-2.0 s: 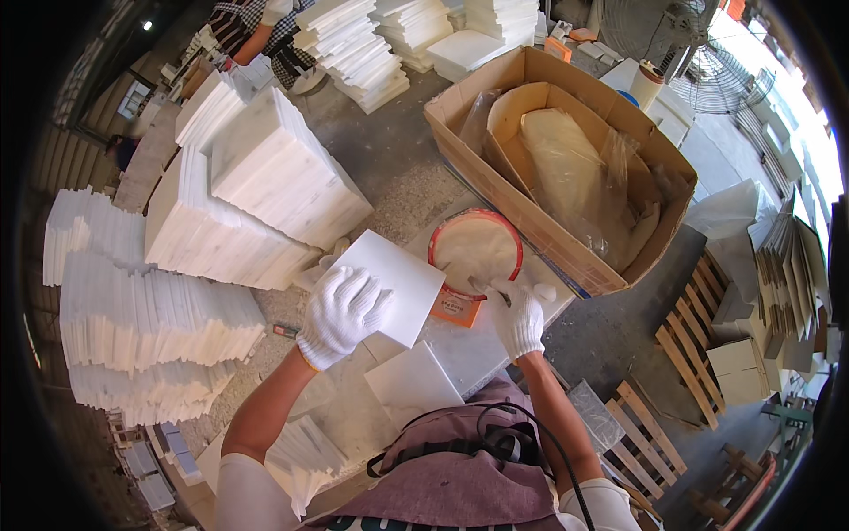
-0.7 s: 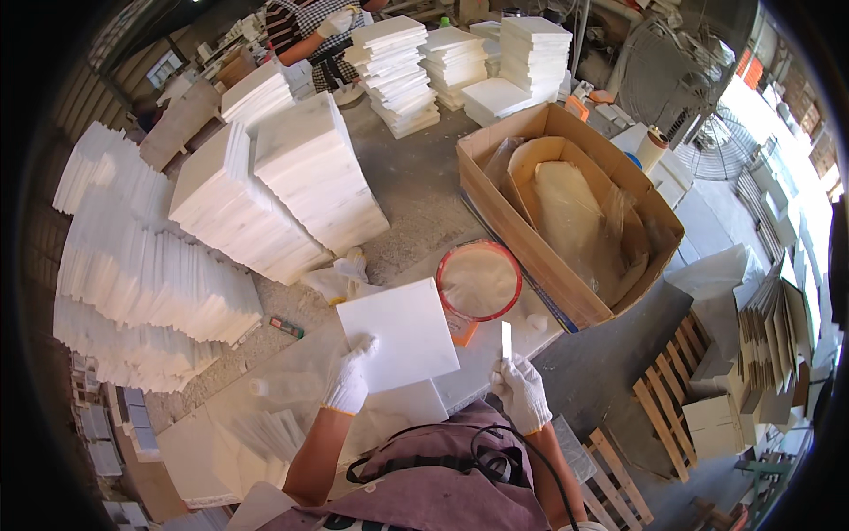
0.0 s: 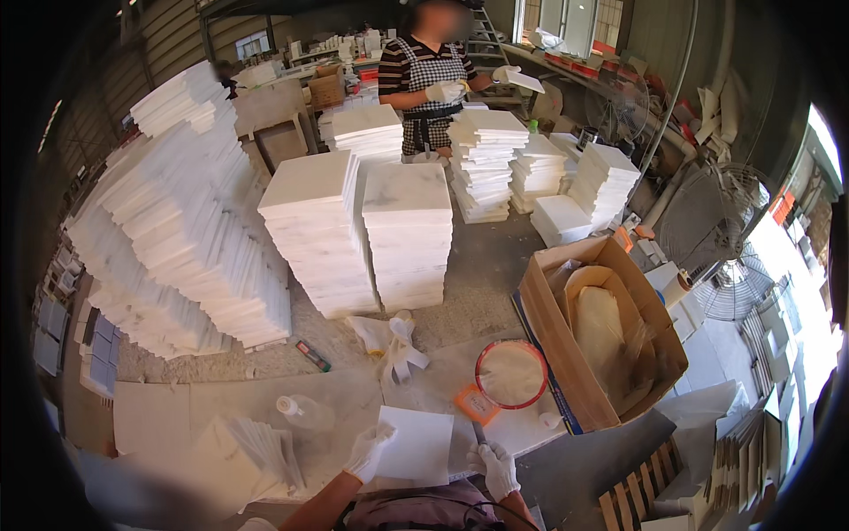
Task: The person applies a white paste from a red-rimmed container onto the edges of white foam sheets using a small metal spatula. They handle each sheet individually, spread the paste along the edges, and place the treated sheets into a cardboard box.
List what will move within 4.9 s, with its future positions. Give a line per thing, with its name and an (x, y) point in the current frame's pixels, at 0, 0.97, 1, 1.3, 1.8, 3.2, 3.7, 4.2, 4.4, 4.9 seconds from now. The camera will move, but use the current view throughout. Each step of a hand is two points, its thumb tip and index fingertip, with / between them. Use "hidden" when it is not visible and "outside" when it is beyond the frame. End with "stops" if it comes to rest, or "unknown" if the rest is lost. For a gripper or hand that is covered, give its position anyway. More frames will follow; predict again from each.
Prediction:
square white marble tile: (413, 445) (438, 438) (438, 437) (431, 436) (425, 434) (489, 448) (481, 438) stops
thin metal scraper blade: hidden hidden hidden hidden hidden (477, 485) (473, 475) (543, 470) (537, 454) (518, 443)
left hand: (391, 429)/(395, 430) (420, 425)/(421, 426) (422, 423)/(422, 424) (414, 418)/(416, 421) (402, 411)/(408, 412) (496, 419)/(478, 419) (464, 415)/(453, 403) (495, 471)/(508, 444) (488, 473)/(504, 446) (482, 478)/(489, 453)
right hand: (484, 446)/(477, 447) (493, 441)/(489, 442) (491, 440)/(487, 440) (491, 446)/(491, 441) (505, 458)/(495, 444) (482, 498)/(475, 491) (479, 490)/(471, 482) (546, 485)/(544, 474) (543, 469)/(545, 455) (536, 450)/(532, 441)

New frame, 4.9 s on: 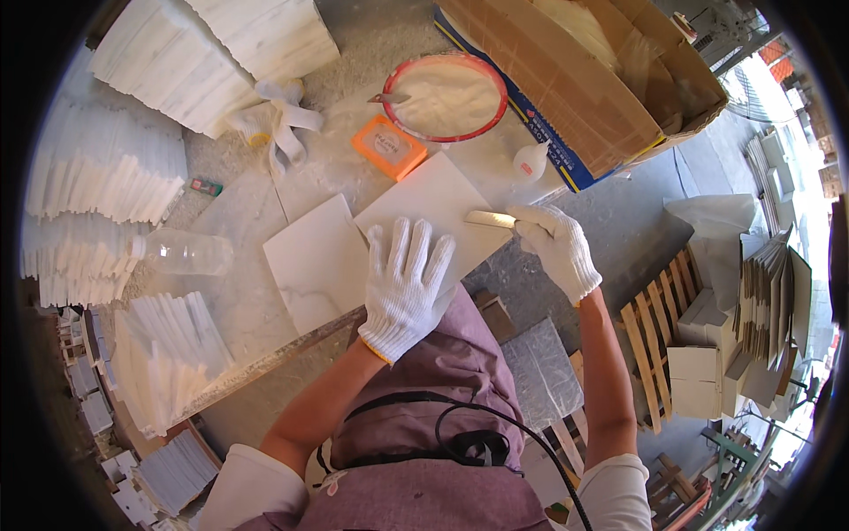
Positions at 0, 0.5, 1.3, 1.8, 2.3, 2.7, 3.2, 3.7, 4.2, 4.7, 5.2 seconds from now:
square white marble tile: (434, 223) (434, 224) (433, 223) (433, 224) (432, 224) (432, 224) (432, 224) (435, 223) (401, 223) (383, 228) (394, 228)
thin metal scraper blade: (492, 219) (495, 220) (496, 226) (512, 238) (487, 232) (483, 237) (484, 221) (523, 225) (518, 235) (450, 196) (443, 194)
right hand: (523, 228)/(514, 214) (534, 242)/(517, 219) (526, 248)/(515, 226) (546, 250)/(531, 233) (527, 240)/(508, 225) (524, 243)/(507, 227) (529, 235)/(505, 219) (535, 253)/(536, 232) (509, 265)/(505, 243) (469, 237)/(451, 207) (470, 236)/(451, 209)

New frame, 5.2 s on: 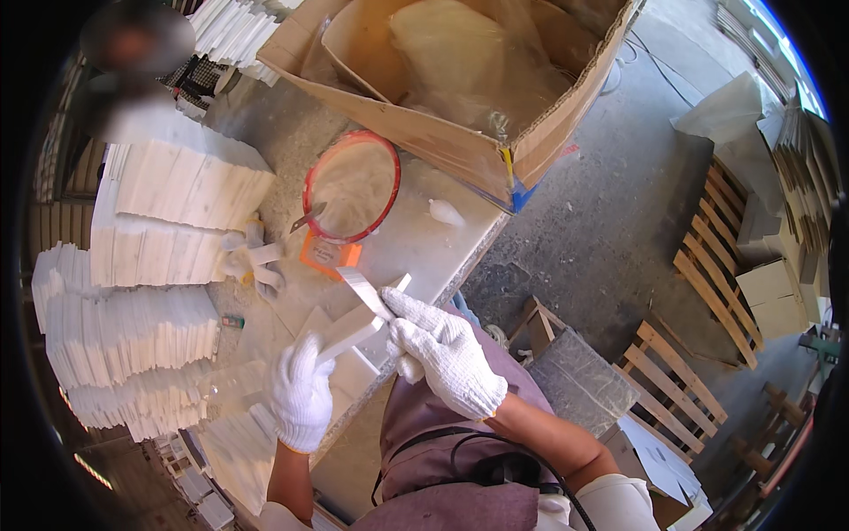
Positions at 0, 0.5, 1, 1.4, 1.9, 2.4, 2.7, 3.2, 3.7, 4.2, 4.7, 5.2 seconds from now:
thin metal scraper blade: (366, 293) (442, 266) (335, 313) (355, 341) (351, 338) (349, 340) (360, 336) (366, 337) (415, 360) (486, 293) (395, 305) (356, 345)
left hand: (325, 364)/(312, 336) (326, 357)/(323, 328) (327, 331)/(320, 315) (324, 327)/(325, 317) (326, 323)/(329, 315) (339, 326)/(332, 310) (336, 327)/(334, 311) (334, 327)/(330, 307) (336, 321)/(329, 303) (341, 337)/(325, 323) (343, 338)/(328, 324) (329, 329)/(327, 311)
right hand: (399, 323)/(385, 297) (466, 303)/(451, 266) (371, 290)/(346, 284) (374, 311)/(352, 308) (375, 315)/(346, 309) (376, 317)/(341, 312) (390, 317)/(360, 311) (401, 316)/(364, 315) (465, 341)/(423, 342) (498, 329)/(506, 293) (432, 330)/(413, 296) (387, 324)/(355, 320)

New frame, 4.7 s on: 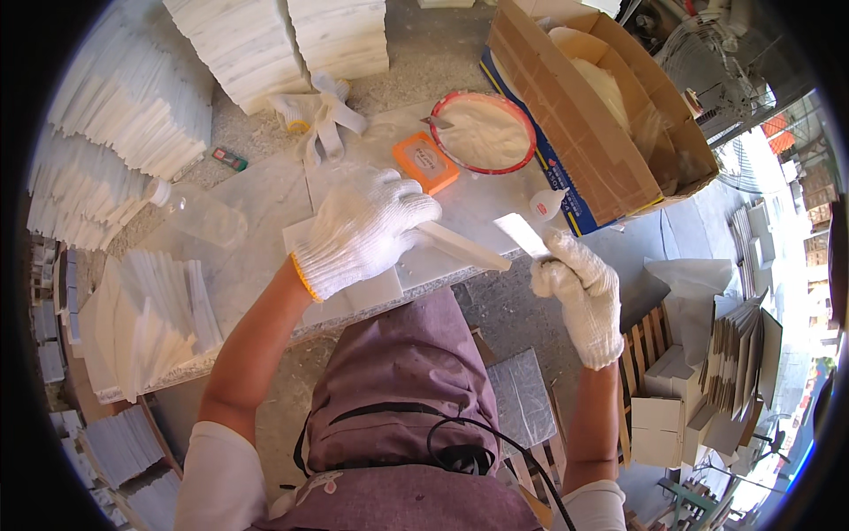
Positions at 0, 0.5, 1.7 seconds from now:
thin metal scraper blade: (523, 236) (464, 250) (487, 225)
left hand: (418, 240)/(421, 218) (403, 225)/(425, 206) (422, 224)/(432, 203)
right hand: (549, 270)/(544, 238) (518, 246)/(492, 227) (546, 241)/(516, 215)

